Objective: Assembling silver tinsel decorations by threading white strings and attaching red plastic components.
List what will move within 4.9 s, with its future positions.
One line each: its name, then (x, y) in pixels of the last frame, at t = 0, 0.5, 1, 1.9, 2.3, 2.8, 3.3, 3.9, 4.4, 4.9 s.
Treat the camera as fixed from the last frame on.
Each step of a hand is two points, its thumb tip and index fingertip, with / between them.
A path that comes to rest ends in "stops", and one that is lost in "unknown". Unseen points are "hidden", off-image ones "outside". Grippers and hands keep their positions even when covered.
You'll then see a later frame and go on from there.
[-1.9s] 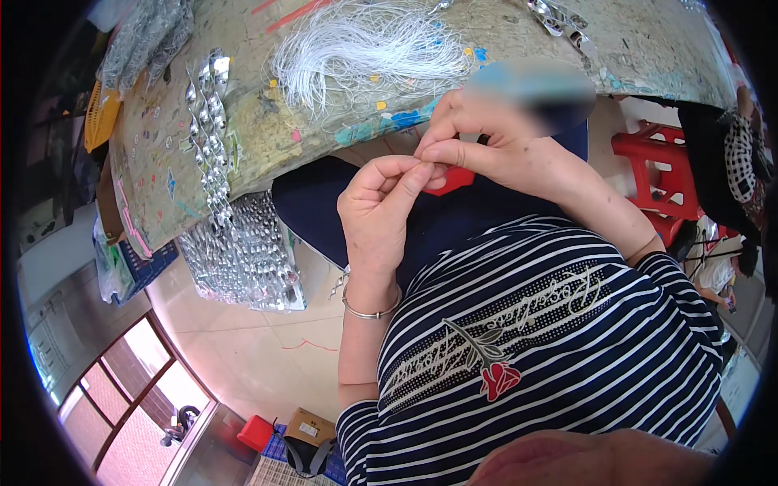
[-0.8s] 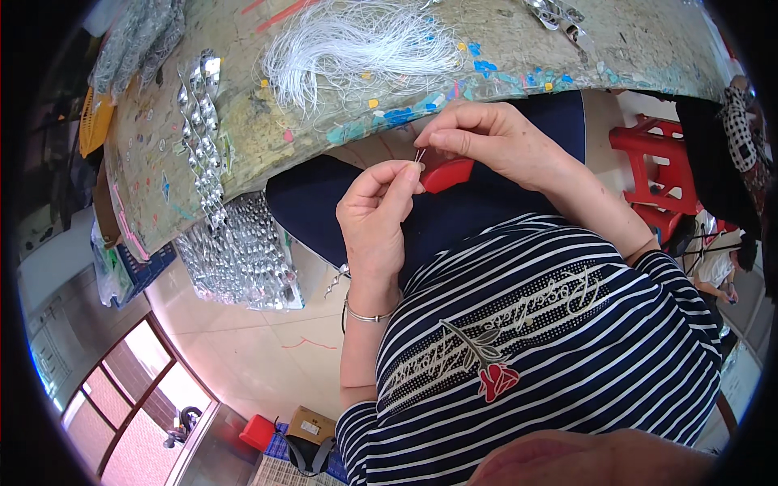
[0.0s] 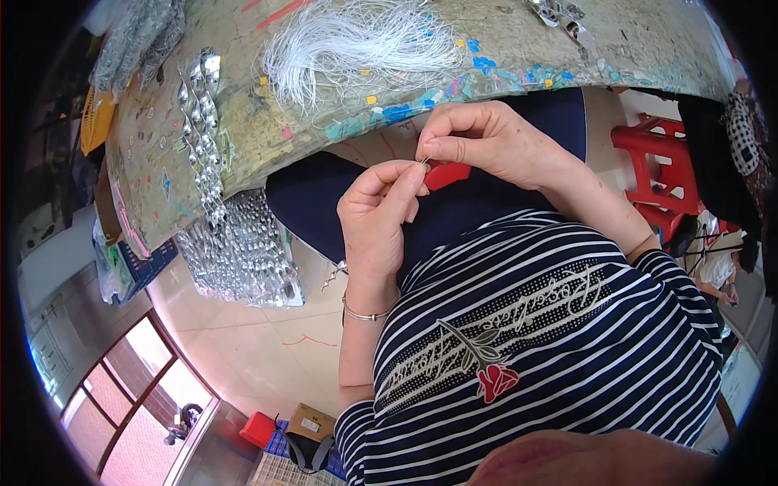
twisted silver spiral strip: (336, 273) (335, 274) (334, 277) (347, 285) (350, 281) (348, 285) (350, 281) (356, 270) (349, 279) (348, 279)
white string: (424, 162) (419, 156) (427, 159) (406, 157) (416, 161) (423, 169) (413, 161) (415, 161) (413, 160) (415, 166)
right hand: (429, 150)/(424, 157) (435, 150)/(414, 145) (438, 146)/(441, 140) (437, 183)/(432, 182) (436, 163)/(437, 160) (423, 160)/(423, 161) (433, 166)/(432, 159) (429, 166)/(433, 160) (424, 159)/(422, 162) (426, 163)/(424, 163)

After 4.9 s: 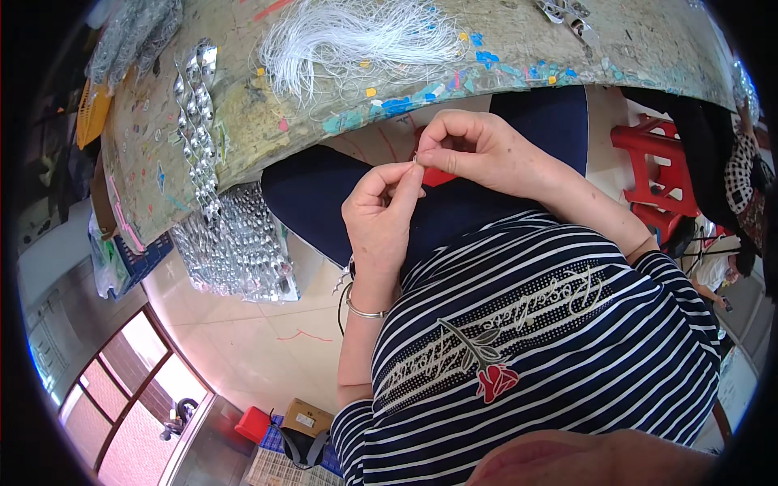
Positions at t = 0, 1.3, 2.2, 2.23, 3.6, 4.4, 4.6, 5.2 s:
twisted silver spiral strip: (344, 276) (337, 281) (387, 194) (381, 192) outside outside stops
white string: (415, 160) (449, 176) (439, 126) (436, 125) hidden hidden hidden hidden
twisted silver spiral strip: hidden hidden hidden hidden (196, 115) (423, 138) (421, 146) (408, 150)
left hand: (416, 172)/(416, 165) (427, 211)/(429, 208) (364, 238)/(363, 232) (352, 234)/(352, 229) (208, 143)/(182, 134) (423, 161)/(420, 136) (420, 173)/(419, 150) (405, 175)/(408, 157)
right hand: (426, 158)/(424, 158) (469, 111)/(472, 117) (491, 50)/(484, 61) (490, 50)/(482, 60) outside (480, 55)/(481, 43) (478, 39)/(485, 33) (507, 65)/(507, 65)

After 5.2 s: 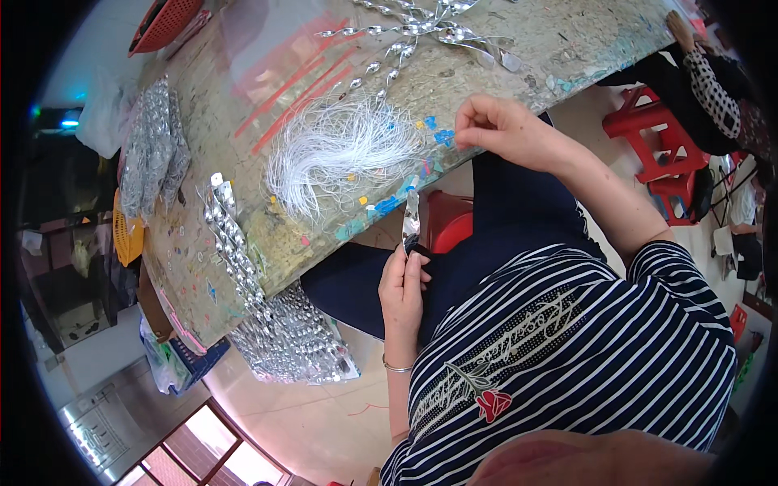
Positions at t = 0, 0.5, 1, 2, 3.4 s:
twisted silver spiral strip: (410, 234) (432, 238) (374, 265) (392, 244) (410, 245)
white string: (435, 147) (443, 241) (439, 220) (419, 242) (420, 200)
left hand: (413, 257)/(413, 240) (451, 257)/(445, 231) (396, 268)/(402, 263) (385, 256)/(409, 248) (423, 267)/(410, 241)
right hand: (461, 137)/(462, 135) (460, 247)/(459, 240) (482, 166)/(481, 163) (436, 226)/(433, 232) (435, 196)/(434, 194)

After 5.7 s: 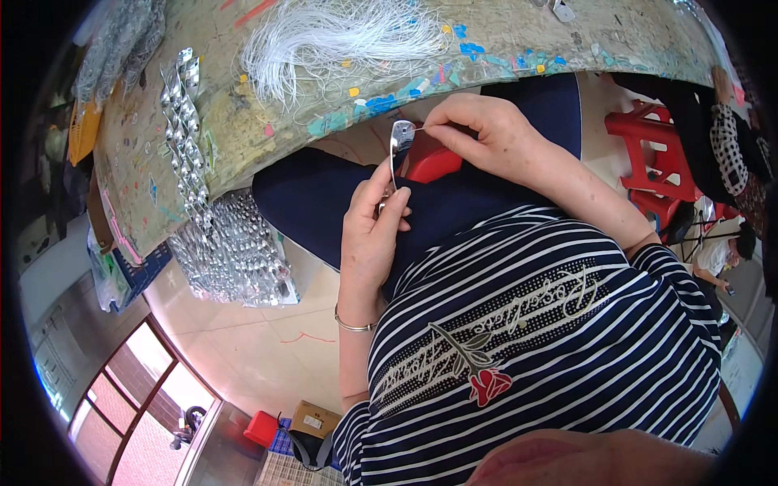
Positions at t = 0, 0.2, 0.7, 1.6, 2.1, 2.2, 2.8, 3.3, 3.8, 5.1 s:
twisted silver spiral strip: (395, 168) (400, 172) (409, 172) (395, 199) (387, 207) (379, 213) (393, 212) (366, 257) (336, 308) (336, 292)
white string: (418, 129) (418, 135) (419, 149) (418, 171) (418, 182) (424, 172) (428, 159) (403, 147) (405, 151) (420, 152)
left hand: (405, 195)/(395, 161) (412, 193)/(403, 157) (413, 196)/(408, 151) (422, 183)/(419, 161) (383, 189)/(388, 181) (376, 193)/(379, 186) (391, 194)/(395, 184) (411, 170)/(417, 161) (408, 175)/(413, 164) (406, 168)/(426, 165)
right hand: (438, 132)/(435, 125) (436, 139)/(434, 131) (434, 155)/(437, 147) (415, 153)/(414, 160) (458, 171)/(456, 168) (479, 145)/(476, 145) (474, 88)/(464, 92) (420, 149)/(418, 152) (424, 137)/(416, 145) (416, 138)/(417, 145)

